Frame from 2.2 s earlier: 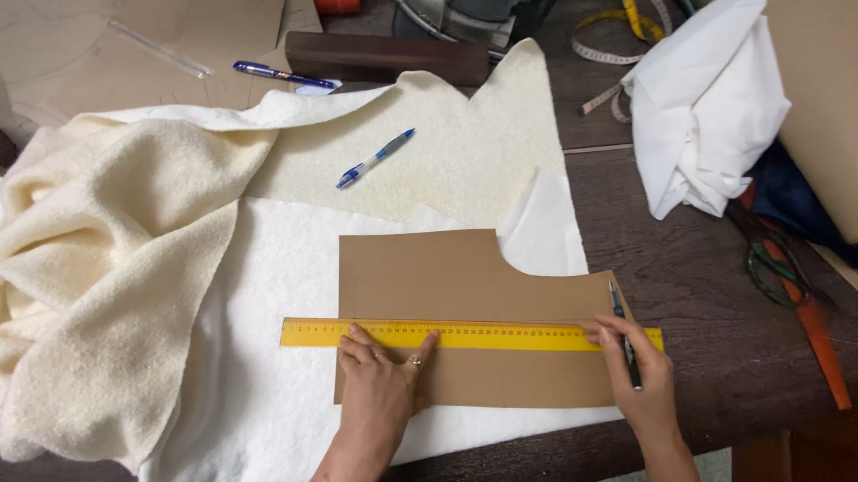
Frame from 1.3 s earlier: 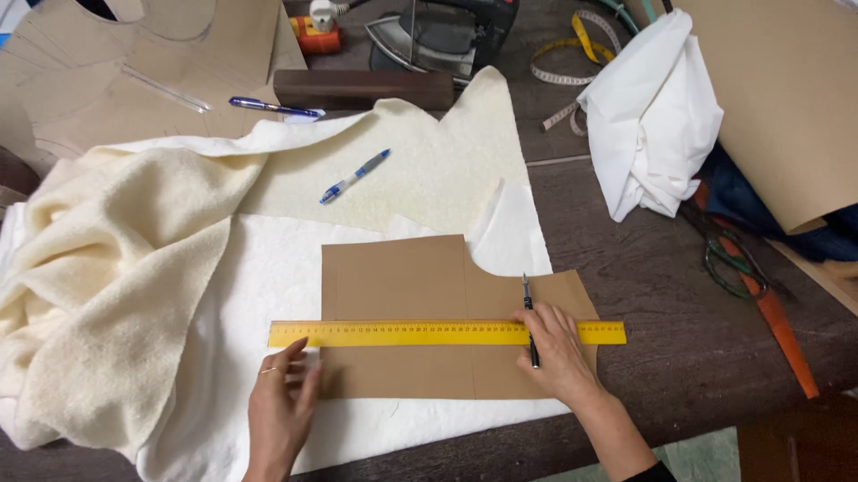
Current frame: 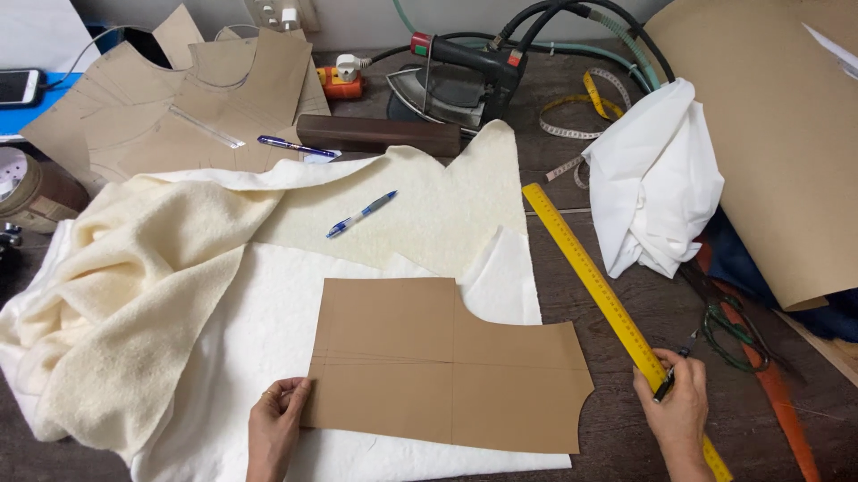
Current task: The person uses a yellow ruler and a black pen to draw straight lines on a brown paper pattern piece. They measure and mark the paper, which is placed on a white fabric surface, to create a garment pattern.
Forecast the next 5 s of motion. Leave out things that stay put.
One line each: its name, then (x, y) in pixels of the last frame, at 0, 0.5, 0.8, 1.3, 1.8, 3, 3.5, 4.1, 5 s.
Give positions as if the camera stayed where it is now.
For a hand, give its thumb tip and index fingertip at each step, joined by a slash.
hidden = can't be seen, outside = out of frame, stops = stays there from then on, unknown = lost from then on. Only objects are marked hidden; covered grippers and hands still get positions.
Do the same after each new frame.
black pen: (670, 376) (654, 377) (638, 375) (634, 372) (561, 370) (554, 373) stops
brown paper pattern piece: (445, 366) (445, 366) (445, 366) (396, 375) (398, 376) (389, 374) stops
left hand: (305, 383)/(310, 387) (302, 385)/(307, 391) (304, 386)/(308, 390) (253, 420)/(254, 419) (256, 419)/(258, 419) (249, 415)/(249, 420) (252, 413)/(249, 419) (314, 388)/(312, 370) (408, 335)/(397, 299)
right hand: (637, 373)/(655, 356) (637, 375)/(627, 365) (616, 372)/(613, 365) (607, 370)/(607, 362) (531, 380)/(530, 358) (520, 389)/(524, 368) stops

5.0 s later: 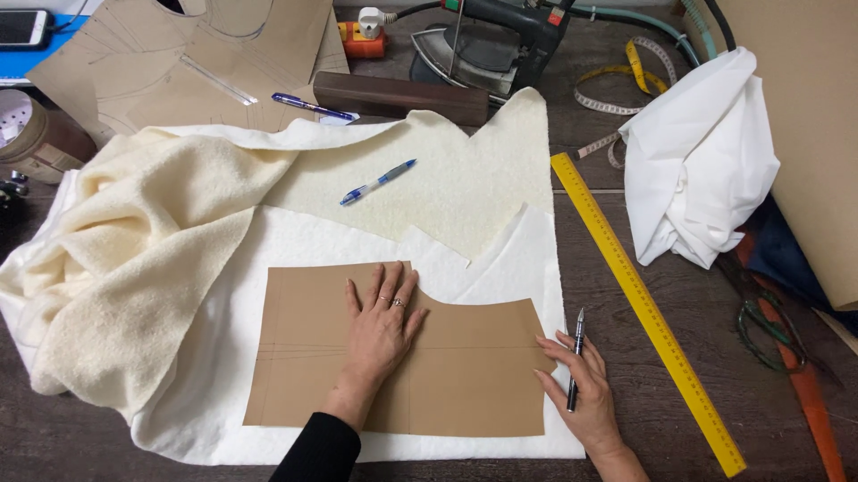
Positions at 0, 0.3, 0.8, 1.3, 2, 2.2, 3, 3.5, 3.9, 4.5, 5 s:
black pen: (576, 360) (576, 358) (610, 358) (567, 364) (565, 365) (565, 364) (611, 368) (526, 375) stops
left hand: (423, 311)/(414, 273) (422, 309)/(412, 271) (423, 307)/(413, 270) (422, 308)/(412, 271) (422, 308)/(411, 271) (422, 308)/(411, 271) (421, 308)/(412, 271) (423, 308)/(413, 271) (424, 309)/(414, 270) (423, 309)/(413, 271) (436, 340)/(413, 270)
right hand: (539, 373)/(545, 354) (537, 370)/(544, 347) (583, 357)/(576, 336) (538, 369)/(535, 347) (539, 372)/(533, 351) (538, 371)/(532, 351) (586, 363)/(575, 349) (500, 394)/(497, 363) stops

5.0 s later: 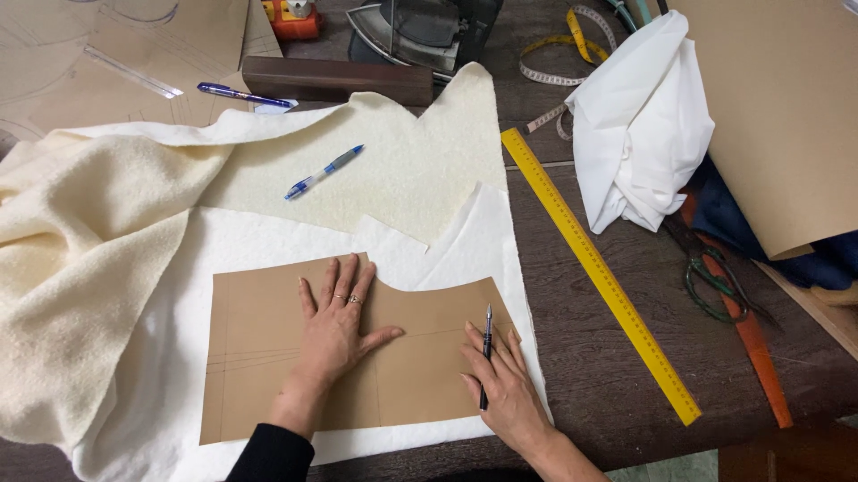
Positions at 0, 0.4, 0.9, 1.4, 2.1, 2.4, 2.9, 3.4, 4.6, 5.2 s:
black pen: (485, 357) (487, 358) (489, 360) (490, 360) (489, 360) (509, 347) (511, 344) (510, 342) (584, 335) (581, 334)
left hand: (401, 332)/(370, 264) (388, 337)/(372, 268) (386, 337)/(373, 271) (388, 337)/(374, 273) (417, 358)/(375, 273) stops
right hand: (463, 376)/(460, 350) (466, 377)/(462, 352) (467, 378)/(464, 355) (467, 378)/(464, 355) (467, 380)/(465, 352) (486, 366)/(479, 334) (490, 359)/(482, 341) (490, 356)/(479, 337) (556, 338)/(551, 327) (554, 338)/(549, 326)

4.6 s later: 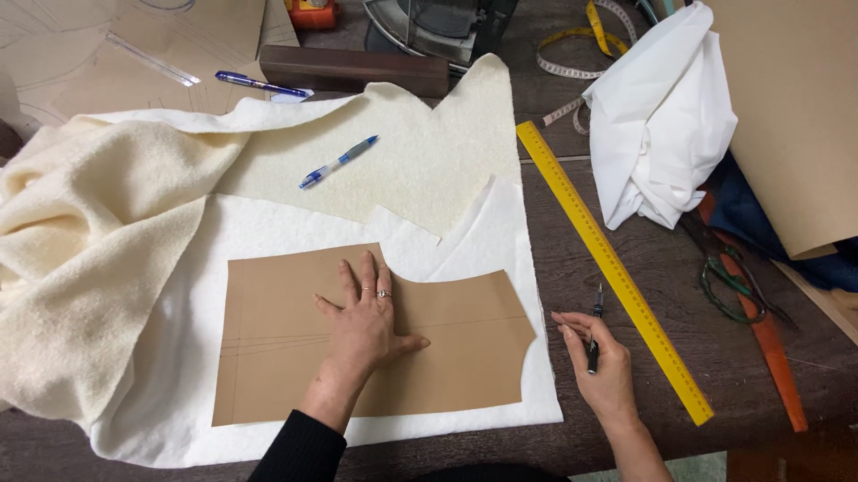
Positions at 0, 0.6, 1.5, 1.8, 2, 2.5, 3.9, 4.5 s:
yellow ruler: (613, 268) (613, 268) (615, 272) (479, 294) (407, 303) (375, 305) (346, 377) (362, 389)
black pen: (595, 329) (593, 328) (654, 275) (523, 299) (455, 300) (397, 257) (398, 257) (405, 261)
left hand: (428, 345)/(379, 260) (428, 345)/(380, 259) (428, 345)/(386, 268) (419, 292)/(389, 270) (397, 278)/(395, 282) (370, 285)/(372, 268) (362, 360)/(344, 341) (375, 368)/(355, 349)
right hand: (567, 332)/(561, 320) (564, 331)/(559, 319) (611, 302)/(633, 266) (482, 323)/(491, 279) (424, 340)/(420, 296) (386, 280)/(362, 267) (390, 282)/(376, 271) (397, 286)/(381, 275)

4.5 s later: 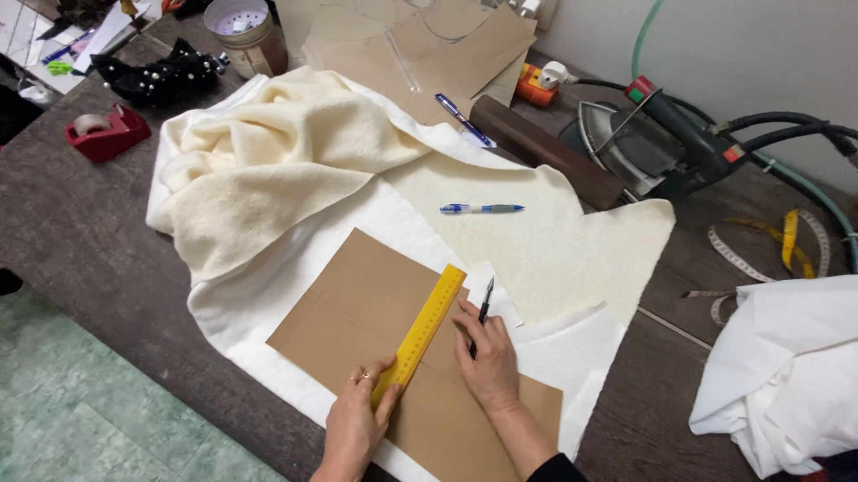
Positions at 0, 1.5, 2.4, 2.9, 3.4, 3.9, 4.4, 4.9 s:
black pen: (481, 319) (497, 290) (494, 292) (496, 292) (495, 293) (495, 293) (527, 324) (502, 418)
right hand: (461, 335)/(455, 317) (457, 306)/(467, 287) (453, 307)/(462, 290) (454, 309)/(465, 290) (453, 310)/(465, 293) (454, 310)/(463, 295) (468, 350)/(491, 310) (450, 474)/(472, 397)

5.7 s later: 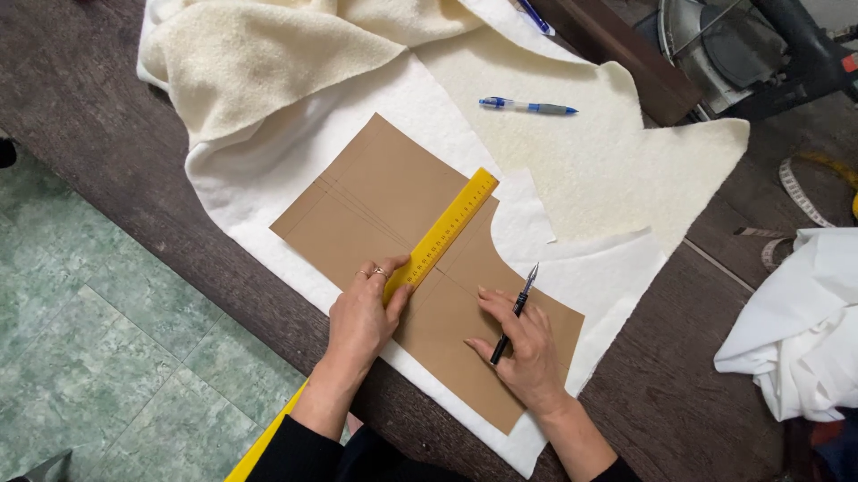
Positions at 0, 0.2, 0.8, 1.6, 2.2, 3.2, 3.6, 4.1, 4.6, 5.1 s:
yellow ruler: (375, 308) (374, 308) (316, 428) (343, 447) (349, 454) (317, 418) (214, 349) (181, 350) (207, 330) (186, 316)
black pen: (515, 315) (514, 314) (515, 313) (509, 309) (517, 307) (517, 311) (517, 312) (515, 301) (340, 140) (351, 158)
left hand: (408, 288)/(405, 261) (406, 287)/(403, 260) (340, 412)/(339, 373) (372, 419)/(375, 377) (380, 423)/(382, 379) (343, 393)/(340, 355) (251, 312)/(249, 276) (239, 299)/(243, 266) (247, 300)/(253, 265) (222, 292)/(229, 257)
right hand: (466, 341)/(482, 302) (465, 341)/(480, 304) (466, 340)/(480, 307) (474, 327)/(474, 297) (491, 321)/(482, 295) (492, 324)/(483, 299) (480, 323)/(481, 304) (480, 312)/(478, 294) (326, 137)/(319, 128) (332, 159)/(335, 149)

